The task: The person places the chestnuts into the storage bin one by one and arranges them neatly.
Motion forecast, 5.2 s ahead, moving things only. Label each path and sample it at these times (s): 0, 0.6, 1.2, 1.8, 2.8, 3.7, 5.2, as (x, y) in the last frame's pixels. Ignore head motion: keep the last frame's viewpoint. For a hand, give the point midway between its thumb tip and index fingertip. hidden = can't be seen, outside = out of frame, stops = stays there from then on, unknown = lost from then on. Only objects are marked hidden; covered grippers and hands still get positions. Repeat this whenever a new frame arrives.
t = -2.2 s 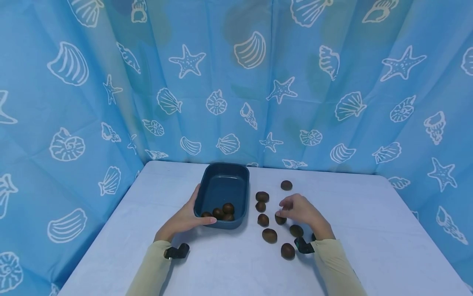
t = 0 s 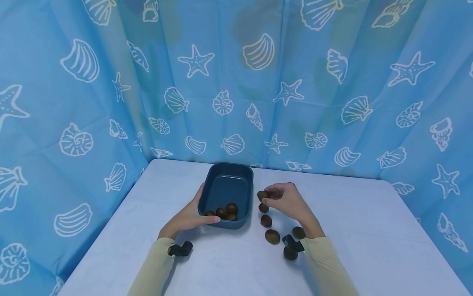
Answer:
brown chestnut: (263, 196) (237, 191) (220, 196) (217, 201) (214, 206) stops
right hand: (266, 194) (241, 190) (225, 194) (221, 199) (218, 203) (253, 183) (276, 191)

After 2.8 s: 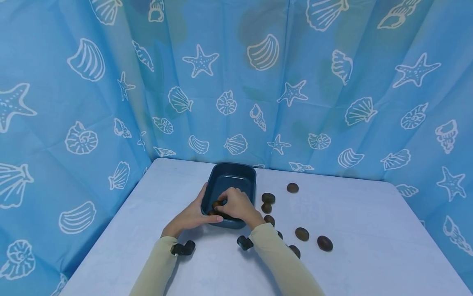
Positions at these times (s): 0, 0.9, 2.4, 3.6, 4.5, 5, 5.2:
right hand: (221, 203) (256, 183) (279, 191) (273, 195) (273, 196) (273, 192) (272, 190)

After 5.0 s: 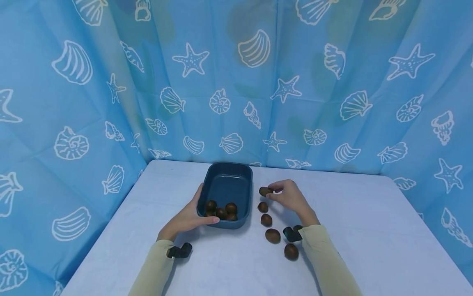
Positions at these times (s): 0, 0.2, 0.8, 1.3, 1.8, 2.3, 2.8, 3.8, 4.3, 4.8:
brown chestnut: (265, 192) (264, 190) (256, 188) (237, 188) (225, 194) (222, 200) stops
right hand: (270, 190) (269, 189) (260, 187) (242, 186) (230, 191) (227, 197) (227, 198) (242, 187) (282, 189) (315, 206)

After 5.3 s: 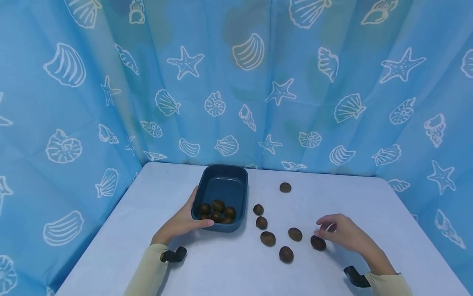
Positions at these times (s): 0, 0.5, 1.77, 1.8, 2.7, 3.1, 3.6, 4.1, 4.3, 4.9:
dark brown chestnut: (318, 243) (316, 242) (306, 217) (305, 216) (262, 188) (247, 187) (234, 190) (232, 196) (231, 197) (231, 202)
right hand: (316, 226) (315, 237) (304, 215) (304, 213) (265, 187) (249, 185) (237, 188) (234, 194) (234, 195) (235, 199)

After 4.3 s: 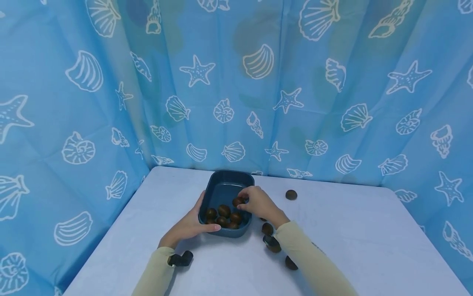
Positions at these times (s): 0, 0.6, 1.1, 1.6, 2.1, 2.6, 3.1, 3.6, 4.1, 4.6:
brown chestnut: (268, 229) (268, 229) (268, 229) (268, 229) (268, 229) (268, 229) (267, 228) (267, 229) (267, 228) (266, 216)
right hand: (241, 201) (241, 204) (240, 206) (251, 191) (266, 202) (268, 214) (269, 221) (267, 228) (266, 227) (268, 214)

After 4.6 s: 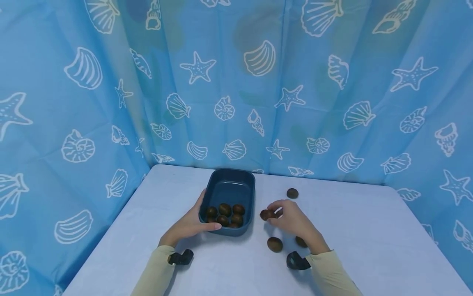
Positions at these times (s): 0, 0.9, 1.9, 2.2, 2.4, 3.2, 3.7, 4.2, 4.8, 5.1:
brown chestnut: (267, 215) (258, 192) (237, 195) (235, 197) (235, 198) (233, 201) stops
right hand: (269, 213) (260, 190) (240, 193) (237, 195) (237, 196) (236, 198) (236, 199) (252, 185) (270, 196) (272, 201)

